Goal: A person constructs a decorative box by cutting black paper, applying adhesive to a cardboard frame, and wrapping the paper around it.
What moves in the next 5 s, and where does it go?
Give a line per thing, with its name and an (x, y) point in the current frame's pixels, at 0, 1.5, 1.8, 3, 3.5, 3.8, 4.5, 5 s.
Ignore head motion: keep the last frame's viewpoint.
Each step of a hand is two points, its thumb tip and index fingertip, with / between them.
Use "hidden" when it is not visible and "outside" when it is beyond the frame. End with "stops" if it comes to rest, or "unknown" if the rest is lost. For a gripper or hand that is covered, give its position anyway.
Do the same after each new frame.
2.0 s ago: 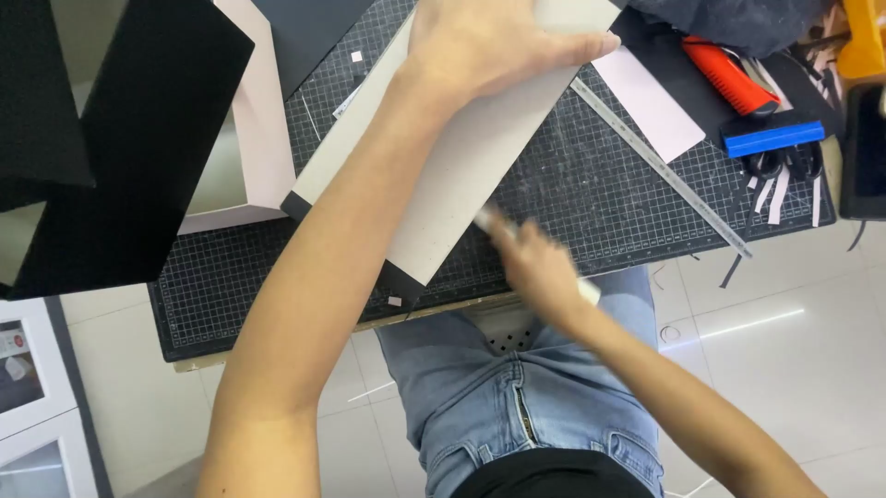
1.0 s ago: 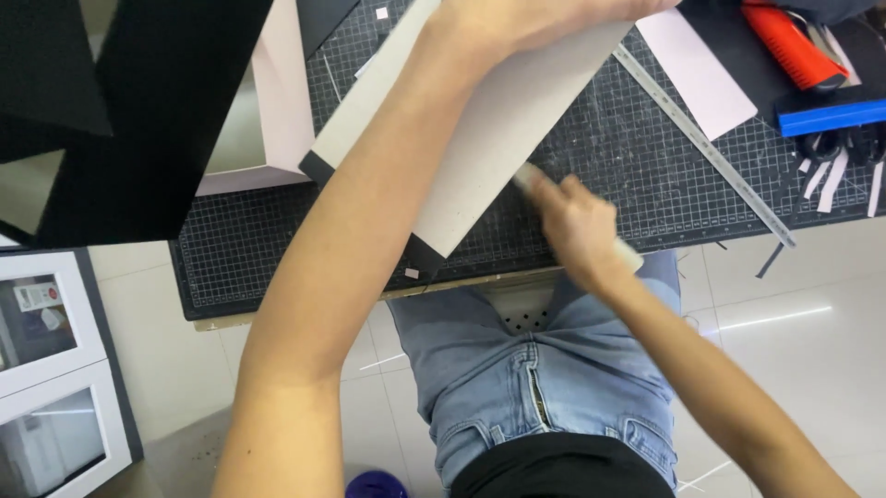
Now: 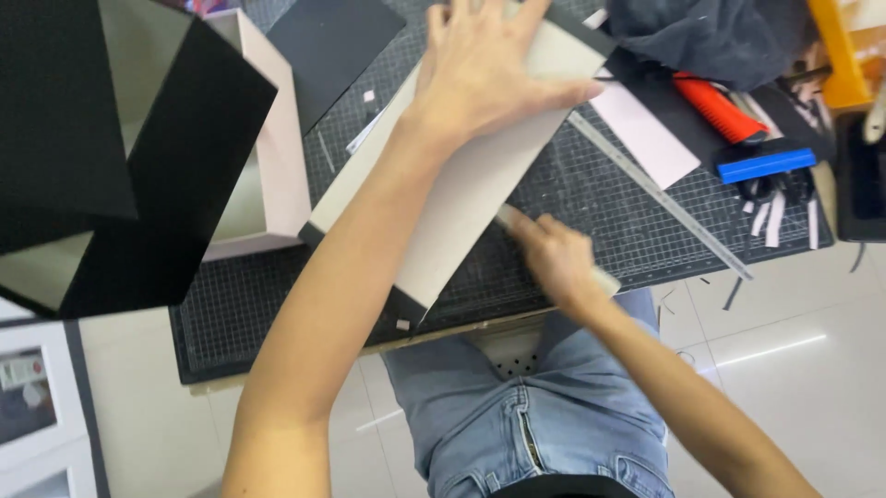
black paper-covered box with white interior: (460, 159) (510, 209) (502, 214) (588, 244) (589, 242) (589, 241) (509, 182) (575, 214)
white bone folder: (556, 249) (660, 201) stops
black-handled scissors: (773, 185) (862, 282) (727, 330) (732, 328) (729, 322) (738, 324) (734, 368) (537, 401)
left hand: (608, 88)/outside (522, 307)/(501, 260) (595, 305)/(590, 317) (673, 297)/(669, 308) (678, 292)/(672, 304) (682, 288)/(675, 301) (518, 295)/(521, 306) (603, 271)/(584, 268)
right hand: (526, 249)/(498, 224) (837, 323)/(874, 273) (694, 365)/(732, 319) (674, 339)/(746, 318) (667, 340)/(737, 314) (675, 342)/(744, 316) (756, 414)/(670, 330) (573, 453)/(500, 385)

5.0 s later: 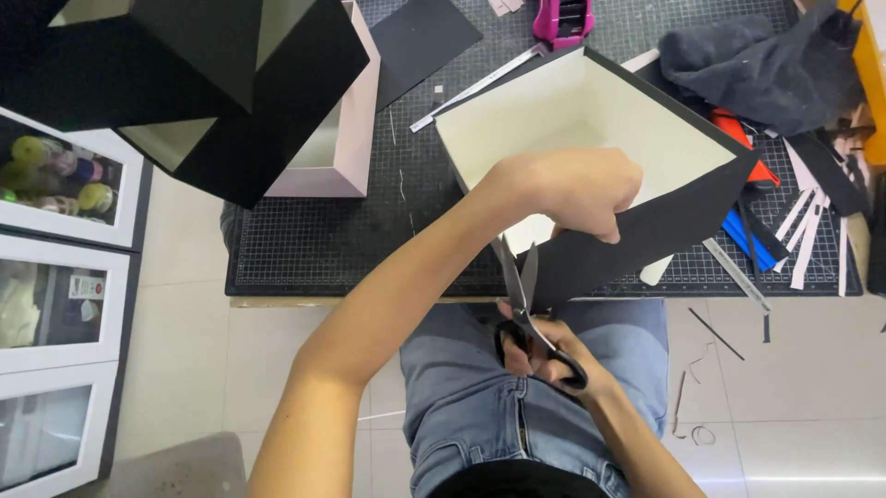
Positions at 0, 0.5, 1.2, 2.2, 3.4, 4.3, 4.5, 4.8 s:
black paper-covered box with white interior: (588, 173) (588, 171) (587, 173) (582, 168) (510, 160) (509, 197) (491, 197) (534, 174)
black-handled scissors: (523, 318) (525, 321) (526, 321) (537, 318) (688, 354) (734, 316) (697, 299) (679, 324)
left hand: (606, 230)/(589, 220) (607, 228)/(590, 228) (606, 225)/(588, 228) (601, 215)/(587, 221) (612, 198)/(608, 217) (398, 235)/(411, 240) (451, 296)/(479, 279) (559, 269)/(558, 271)
right hand: (547, 380)/(495, 320) (534, 381)/(500, 318) (538, 383)/(512, 313) (539, 371)/(527, 310) (683, 394)/(666, 322) (714, 351)/(714, 292) (671, 327)/(680, 274) (649, 340)/(689, 282)

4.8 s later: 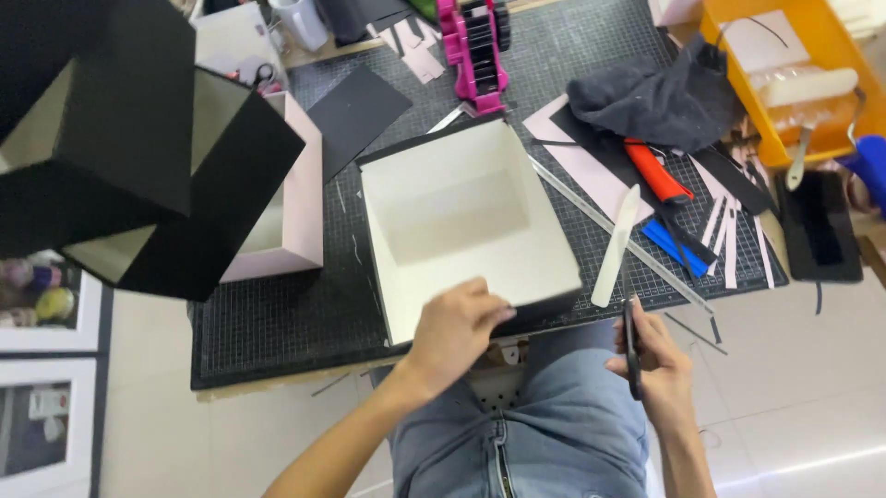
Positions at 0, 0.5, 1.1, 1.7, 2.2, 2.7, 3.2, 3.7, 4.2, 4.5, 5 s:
black paper-covered box with white interior: (468, 232) (493, 251) (497, 258) (496, 258) (514, 255) stops
black-handled scissors: (631, 346) (633, 306) (623, 300) (625, 319) (471, 403) (452, 407) (454, 407) (459, 403) (468, 398) (467, 400) (463, 446)
left hand: (507, 316)/(507, 317) (512, 289)/(511, 301) (515, 288)/(517, 300) (519, 282)/(515, 287) (558, 241)/(510, 217) (560, 235)/(537, 213) (564, 234)/(534, 222) (559, 239)/(534, 230) (566, 241)/(538, 232) (567, 241)/(535, 234) (559, 243)/(523, 226)
right hand: (608, 366)/(633, 304) (606, 351)/(645, 307) (601, 327)/(640, 299) (592, 333)/(634, 293) (528, 461)/(471, 405) (497, 469)/(455, 408) (500, 467)/(458, 408) (508, 465)/(465, 402) (513, 463)/(473, 394) (509, 465)/(472, 397) (494, 488)/(462, 432)

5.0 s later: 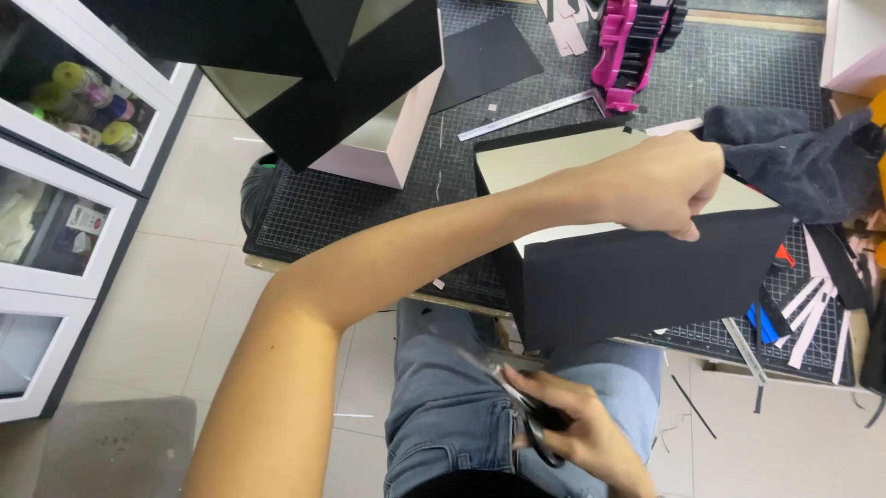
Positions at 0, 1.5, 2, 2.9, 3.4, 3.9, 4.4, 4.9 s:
black paper-covered box with white interior: (626, 232) hidden hidden (564, 194) stops
black-handled scissors: (505, 385) (720, 277) stops
small glue brush: hidden outside outside (696, 250) (605, 321) (715, 273) (673, 297) (583, 338)
right hand: (520, 433)/(507, 372) outside outside (661, 289)/(658, 286) (590, 333)/(592, 339) (681, 287)/(680, 297) (638, 300)/(635, 310) (563, 343)/(567, 342)

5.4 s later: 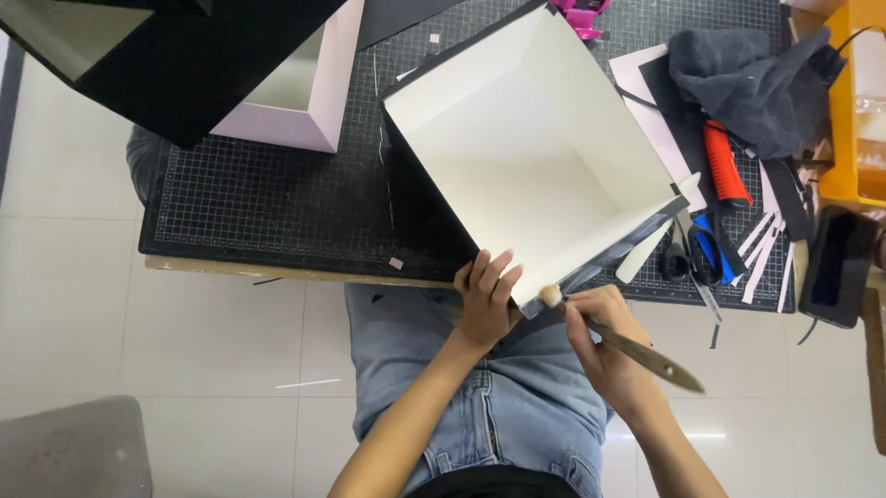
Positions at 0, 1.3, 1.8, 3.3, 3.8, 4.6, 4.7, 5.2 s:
small glue brush: (623, 343) (761, 248) (715, 276) (775, 228) (780, 227) (668, 281) (651, 312) (609, 353)
right hand: (573, 318)/(574, 324) (720, 212)/(712, 218) (665, 241)/(657, 254) (731, 204)/(719, 211) (735, 202)/(719, 210) (630, 264)/(621, 278) (590, 295)/(585, 308) (558, 322)/(554, 335)

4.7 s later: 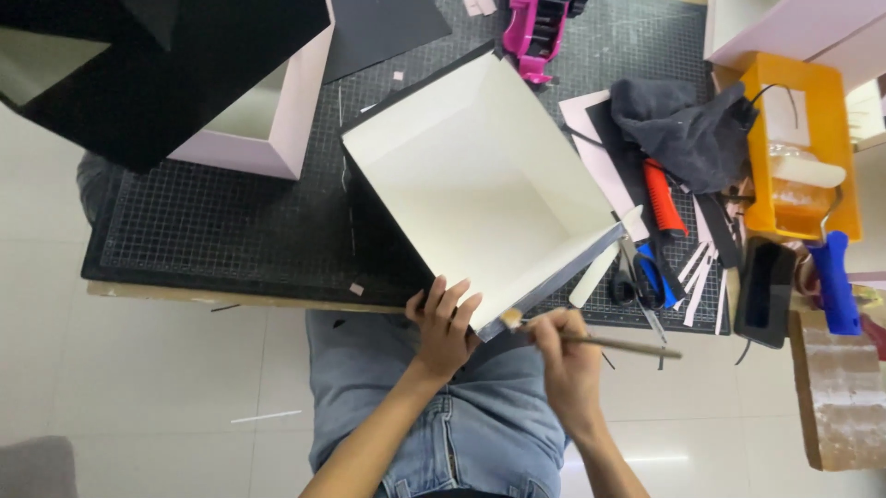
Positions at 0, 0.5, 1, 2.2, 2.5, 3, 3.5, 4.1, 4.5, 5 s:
black paper-covered box with white interior: (479, 191) (479, 189) (481, 192) (495, 190) (496, 190) (489, 193) (499, 193) (502, 184) (507, 177) (506, 173)
white bone folder: (602, 260) (602, 260) (602, 260) (602, 260) (602, 260) (602, 260) (602, 260) (610, 246) (604, 256) (461, 345)
small glue brush: (592, 339) (554, 379) (592, 344) (715, 270) (698, 274) (644, 320) (798, 226) stops
left hand: (481, 339)/(477, 297) (480, 340)/(479, 294) (480, 334)/(474, 298) (492, 327)/(478, 307) (493, 328)/(480, 308) (490, 331)/(474, 306) (466, 319)/(468, 277) (575, 261)/(625, 207) (609, 270)/(645, 193) (624, 151)/(634, 196)
right hand: (537, 323)/(533, 335) (507, 349)/(503, 362) (537, 329)/(529, 339) (677, 238)/(664, 245) (661, 255)/(651, 268) (616, 300)/(605, 315) (829, 250)/(820, 204) (596, 283)/(633, 250) (613, 297)/(626, 272) (508, 365)/(501, 346)

